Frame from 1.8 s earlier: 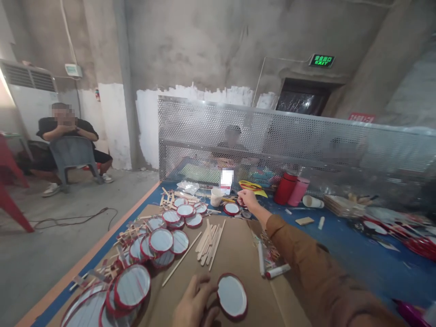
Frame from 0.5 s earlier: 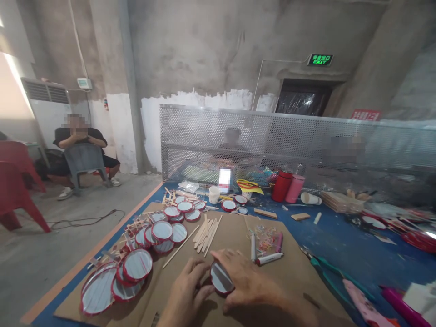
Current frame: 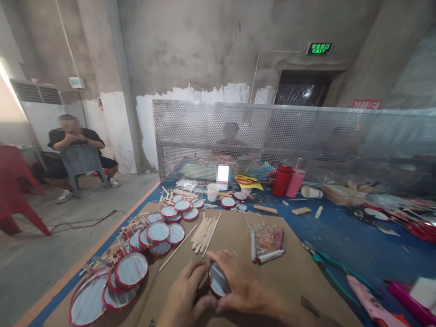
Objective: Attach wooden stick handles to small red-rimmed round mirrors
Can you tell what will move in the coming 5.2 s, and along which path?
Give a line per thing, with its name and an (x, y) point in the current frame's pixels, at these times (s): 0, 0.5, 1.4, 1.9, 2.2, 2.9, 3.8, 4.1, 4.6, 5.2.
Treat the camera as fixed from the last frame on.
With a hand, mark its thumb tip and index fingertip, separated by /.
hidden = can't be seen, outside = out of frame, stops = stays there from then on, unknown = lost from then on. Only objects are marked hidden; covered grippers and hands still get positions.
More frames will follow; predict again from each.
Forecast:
left hand: (210, 298)/(214, 272) (212, 300)/(214, 268) (215, 295)/(212, 267) (211, 290)/(213, 269) (204, 292)/(212, 268) (201, 284)/(211, 275) (194, 295)/(205, 288) (195, 294)/(206, 285) (196, 292)/(208, 280) (205, 291)/(211, 275)
right hand: (216, 316)/(207, 256) (217, 313)/(207, 255) (227, 206)/(227, 198) (244, 266)/(249, 280) (274, 287)/(271, 288) (277, 290)/(280, 296) stops

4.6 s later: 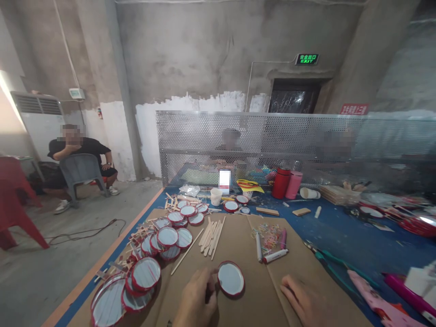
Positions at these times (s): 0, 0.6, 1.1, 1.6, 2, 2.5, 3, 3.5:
left hand: (208, 294)/(218, 281) (216, 291)/(221, 276) (217, 297)/(223, 271) (218, 296)/(224, 267) (217, 300)/(223, 270) (216, 297)/(224, 269) (218, 297)/(224, 270) (216, 300)/(225, 268)

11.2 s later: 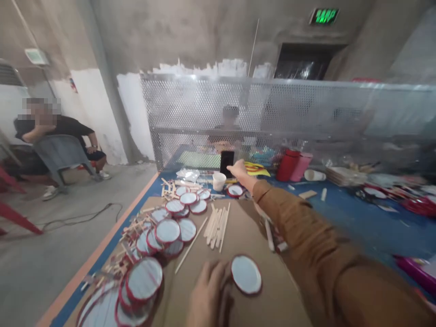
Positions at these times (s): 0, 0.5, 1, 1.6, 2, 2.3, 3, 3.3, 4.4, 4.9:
small red-rimmed round mirror: (246, 274) (246, 274) (237, 266) (228, 268) (223, 254) (224, 252) (231, 264) (231, 273) (234, 291) (236, 290)
thin rubber band: hidden hidden hidden hidden hidden hidden (291, 216) (272, 229) hidden (238, 270)
left hand: (225, 282)/(229, 262) (241, 301)/(232, 264) (249, 296)/(235, 255) (233, 269)/(228, 267) (231, 258)/(221, 258) (235, 262)/(224, 249) (241, 264)/(234, 269) (240, 265)/(238, 272) stops
right hand: (228, 168)/(238, 162) (255, 276)/(244, 240) (245, 298)/(234, 243) (292, 210)/(286, 211) (296, 233)/(293, 235) (291, 221)/(289, 226) (293, 210)/(290, 214) (273, 224)/(269, 226) (269, 231)/(262, 229) (236, 271)/(238, 276)

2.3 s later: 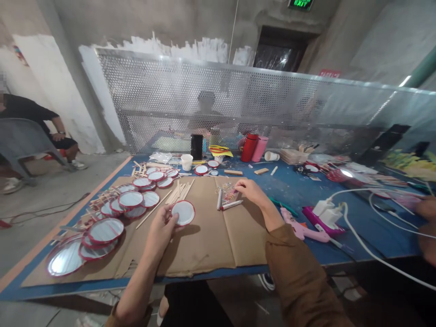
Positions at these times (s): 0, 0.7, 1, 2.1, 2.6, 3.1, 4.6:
small red-rimmed round mirror: (183, 213) (187, 221) (186, 227) (187, 238) (189, 237) (189, 237) (184, 224)
thin rubber band: hidden (233, 182) (214, 191) hidden (184, 219) (186, 219) hidden
left hand: (182, 214)/(177, 208) (186, 215)/(183, 219) (184, 215)/(185, 221) (184, 217)/(183, 222) (185, 216)/(183, 222) (184, 216)/(182, 222) (166, 213)/(168, 217)
right hand: (236, 187)/(235, 192) (234, 178)/(233, 181) (215, 187)/(213, 189) (216, 194)/(212, 194) (180, 218)/(185, 223) (187, 205)/(190, 210) (178, 240)/(190, 236)

